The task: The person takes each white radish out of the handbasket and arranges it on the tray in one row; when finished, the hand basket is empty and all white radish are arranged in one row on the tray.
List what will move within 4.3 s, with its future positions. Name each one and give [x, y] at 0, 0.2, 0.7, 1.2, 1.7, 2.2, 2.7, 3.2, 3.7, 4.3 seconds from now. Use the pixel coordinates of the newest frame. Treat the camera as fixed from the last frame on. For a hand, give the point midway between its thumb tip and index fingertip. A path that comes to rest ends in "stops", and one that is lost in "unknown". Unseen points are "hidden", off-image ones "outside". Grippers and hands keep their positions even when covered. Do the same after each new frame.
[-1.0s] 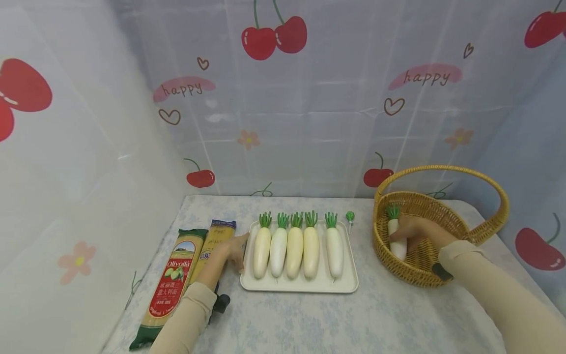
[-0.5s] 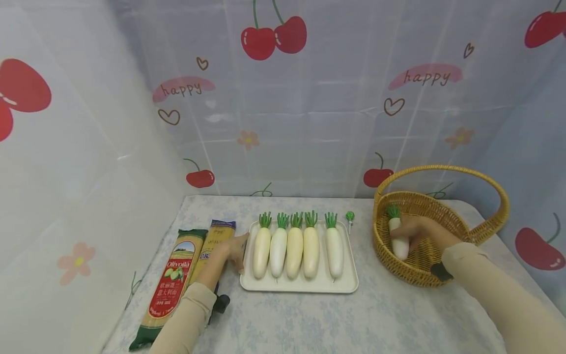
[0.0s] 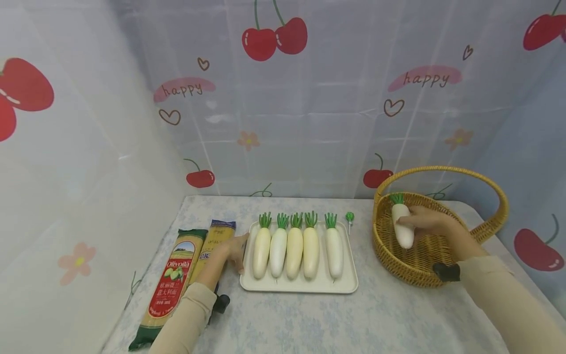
white radish with green top: [402, 223] [403, 221] [408, 224] [407, 232] [394, 243] [359, 250] [346, 249] [339, 244] [342, 246] [339, 249]
right hand: [400, 219] [403, 215] [411, 215] [411, 221] [397, 231] [362, 240] [348, 237] stops

